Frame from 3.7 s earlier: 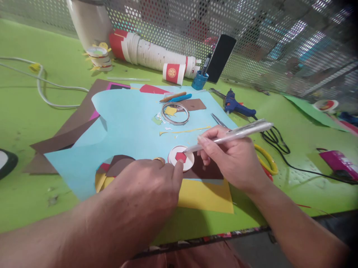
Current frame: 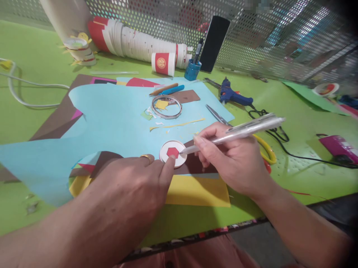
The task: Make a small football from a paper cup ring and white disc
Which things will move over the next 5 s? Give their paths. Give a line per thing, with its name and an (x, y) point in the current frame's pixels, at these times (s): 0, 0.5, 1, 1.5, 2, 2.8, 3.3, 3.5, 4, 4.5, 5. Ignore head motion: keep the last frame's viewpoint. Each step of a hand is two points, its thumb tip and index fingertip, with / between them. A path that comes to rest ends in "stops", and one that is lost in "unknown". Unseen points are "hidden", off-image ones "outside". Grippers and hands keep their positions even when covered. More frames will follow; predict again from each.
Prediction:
silver pen: (232, 136) (233, 139) (233, 140) (236, 138) (230, 141) (228, 167) (221, 184) (221, 184) (222, 191) (222, 193) (229, 192)
right hand: (195, 140)/(199, 151) (193, 144)/(198, 154) (192, 146)/(197, 155) (195, 143)/(200, 154) (193, 143)/(198, 156) (190, 163)/(185, 163) (183, 167)/(180, 167) (183, 166)/(180, 168) (178, 169)/(179, 175) (180, 170)/(177, 173) (186, 169)/(181, 169)

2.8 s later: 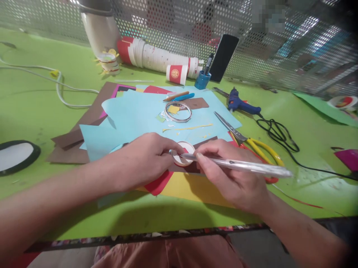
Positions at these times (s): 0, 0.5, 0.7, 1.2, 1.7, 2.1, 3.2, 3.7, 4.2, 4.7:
silver pen: (234, 165) (228, 179) (228, 179) (228, 187) (228, 188) (234, 186) (243, 170) (241, 168) (244, 163) (246, 157)
left hand: (176, 159)/(186, 164) (175, 159)/(187, 164) (176, 159)/(187, 165) (172, 160)/(186, 162) (172, 162)/(185, 161) (172, 161)/(184, 158) (169, 162)/(181, 158) (169, 163)/(181, 158) (172, 164)/(187, 160) (169, 163)/(184, 159)
right hand: (199, 159)/(195, 160) (193, 163)/(190, 164) (193, 161)/(190, 164) (188, 165)/(188, 172) (190, 165)/(186, 170) (196, 164)/(191, 165) (202, 159)/(199, 163) (201, 159)/(196, 160) (201, 158)/(201, 161) (206, 155)/(205, 160)

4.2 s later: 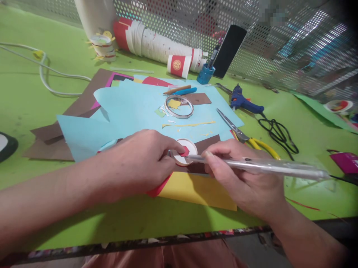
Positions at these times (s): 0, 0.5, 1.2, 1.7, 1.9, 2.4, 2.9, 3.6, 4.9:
silver pen: (253, 166) (255, 159) (255, 158) (248, 159) (248, 158) (267, 151) (255, 151) (256, 153) (273, 147)
left hand: (172, 164)/(187, 159) (169, 162)/(183, 157) (168, 163)/(181, 161) (172, 163)/(182, 163) (171, 164)/(182, 164) (170, 163)/(179, 159) (171, 162)/(183, 158) (172, 162)/(182, 162) (169, 159)/(183, 156)
right hand: (205, 158)/(204, 162) (210, 155)/(208, 161) (208, 153)/(208, 162) (202, 155)/(202, 160) (204, 155)/(203, 160) (217, 147)/(215, 156) (211, 147)/(210, 156) (211, 149)/(211, 159) (226, 138)/(216, 139)

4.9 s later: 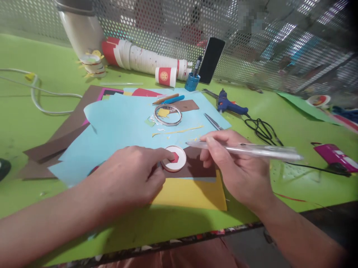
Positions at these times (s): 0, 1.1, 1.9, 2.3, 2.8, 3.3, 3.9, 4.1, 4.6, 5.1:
silver pen: (243, 150) (196, 123) (196, 123) (196, 123) (196, 123) (196, 123) (196, 123) (196, 123) (196, 150) (256, 120)
white disc with paper cup ring: (174, 159) (175, 150) (182, 131) (183, 141) (181, 153) (177, 156) (162, 130) (150, 114) (170, 140) (191, 161)
red paper hexagon: (173, 157) (182, 160) (182, 160) (182, 160) (182, 160) (182, 160) (182, 160) (182, 160) hidden hidden
left hand: (160, 167)/(174, 162) (174, 161)/(174, 144) (154, 148)/(165, 117) (174, 161)/(182, 124) (179, 167)/(181, 138) (179, 173)/(170, 145) (172, 145)/(160, 122) (165, 125)/(149, 113) (180, 151)/(176, 132) (191, 173)/(185, 163)
right hand: (208, 143)/(201, 144) (206, 130)/(191, 118) (187, 135)/(178, 128) (202, 133)/(184, 141) (198, 139)/(178, 146) (185, 147)/(174, 142) (196, 128)/(190, 127) (196, 135)/(182, 132) (185, 135)/(184, 127) (211, 111)/(207, 118)

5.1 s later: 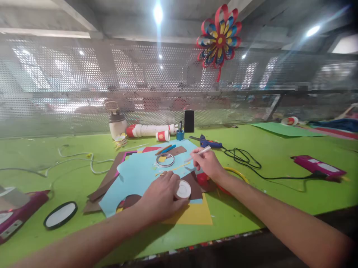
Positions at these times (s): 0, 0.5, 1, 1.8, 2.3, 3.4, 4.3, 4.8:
silver pen: (197, 154) (201, 152) (188, 159) (184, 162) (182, 162) (182, 166) stops
left hand: (184, 199)/(179, 192) (180, 200)/(182, 181) (181, 197)/(182, 187) (178, 195)/(180, 176) stops
right hand: (189, 152)/(189, 157) (200, 153)/(195, 159) (198, 170)/(197, 170) (193, 175)/(195, 180) (189, 179)/(192, 183) (188, 184)/(191, 186) stops

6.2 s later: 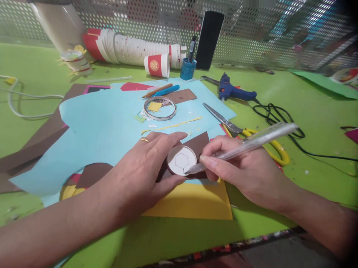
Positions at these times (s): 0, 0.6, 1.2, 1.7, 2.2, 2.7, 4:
left hand: (181, 169)/(184, 138) (181, 170)/(187, 140) (182, 169)/(189, 142) (182, 169)/(192, 142) stops

